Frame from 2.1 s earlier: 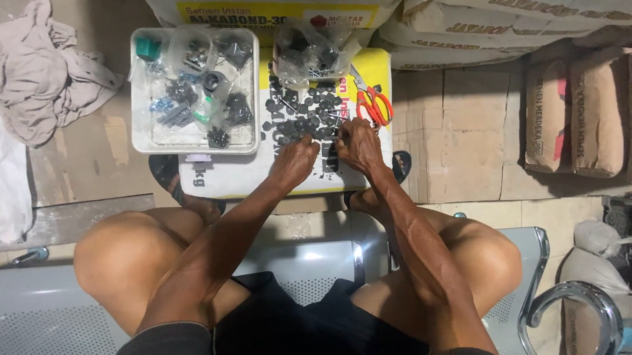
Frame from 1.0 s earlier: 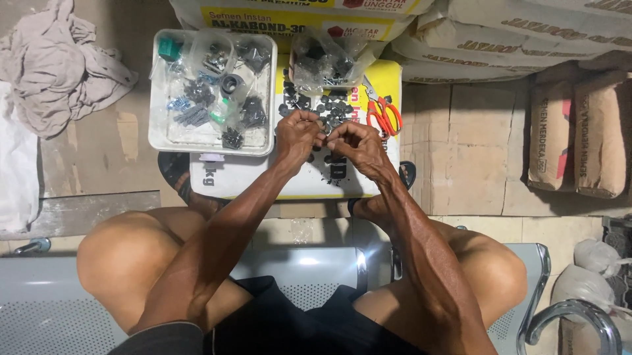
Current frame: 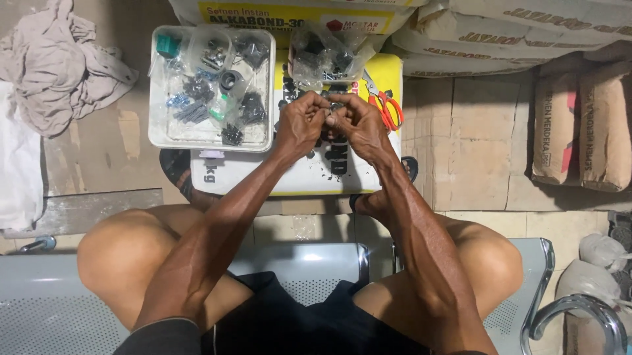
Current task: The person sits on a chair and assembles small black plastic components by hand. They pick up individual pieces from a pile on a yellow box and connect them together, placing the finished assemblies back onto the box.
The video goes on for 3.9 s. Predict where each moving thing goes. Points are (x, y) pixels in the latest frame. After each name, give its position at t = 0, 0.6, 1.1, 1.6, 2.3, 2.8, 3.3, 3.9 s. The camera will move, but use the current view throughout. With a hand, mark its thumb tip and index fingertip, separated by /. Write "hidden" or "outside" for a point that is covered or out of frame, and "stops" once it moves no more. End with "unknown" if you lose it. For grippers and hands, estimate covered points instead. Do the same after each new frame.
small black plastic disc: hidden hidden hidden hidden (327, 142) (330, 138) (330, 122) (333, 122)
thin metal nail: hidden hidden hidden hidden hidden (345, 140) (342, 130) (339, 127)
left hand: (321, 111)/(328, 108) (303, 113)/(303, 115) (330, 160)/(333, 156) (326, 158)/(324, 163) (331, 144)/(333, 140) (329, 138)/(330, 129) (327, 112)/(327, 108) (330, 113)/(329, 109)
right hand: (327, 119)/(330, 98) (309, 139)/(311, 132) (373, 165)/(368, 155) (372, 161)/(364, 156) (373, 169)/(370, 157) (355, 144)/(347, 139) (347, 137)/(347, 122) (345, 131)/(342, 123)

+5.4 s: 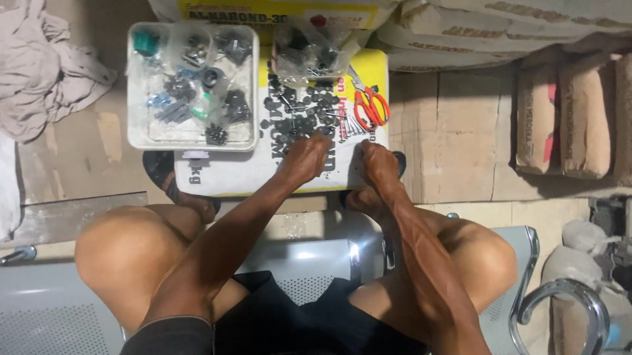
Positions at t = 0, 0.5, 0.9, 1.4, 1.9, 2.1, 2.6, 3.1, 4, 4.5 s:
small black plastic disc: hidden (326, 135) (319, 117) (323, 120) (311, 114) (308, 116) hidden hidden hidden hidden
thin metal nail: hidden (348, 140) (327, 127) (326, 125) (313, 117) hidden hidden hidden hidden hidden
small black plastic disc: hidden hidden hidden hidden hidden hidden hidden (313, 149) (307, 134) (308, 129)
left hand: (324, 155)/(329, 152) (326, 131)/(331, 129) (317, 112)/(318, 107) (317, 118)/(323, 115) (299, 116)/(312, 111) (298, 147)/(300, 146) (299, 158)/(298, 155) (316, 150)/(318, 147) (303, 127)/(302, 122) (306, 124)/(307, 120)
right hand: (361, 144)/(362, 152) (356, 142)/(349, 136) (333, 132)/(329, 122) (328, 128)/(325, 123) (314, 110)/(317, 112) (307, 114)/(313, 113) (355, 118)/(351, 117) (345, 150)/(341, 140) (323, 135)/(311, 132) (321, 132)/(311, 130)

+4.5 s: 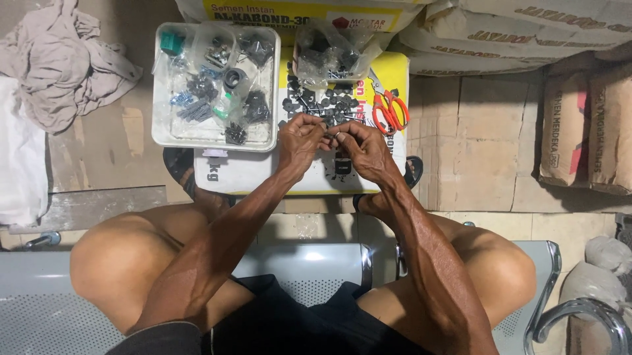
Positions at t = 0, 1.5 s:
left hand: (323, 126)/(325, 121) (313, 154)/(307, 146)
right hand: (339, 135)/(328, 132) (359, 121)/(358, 120)

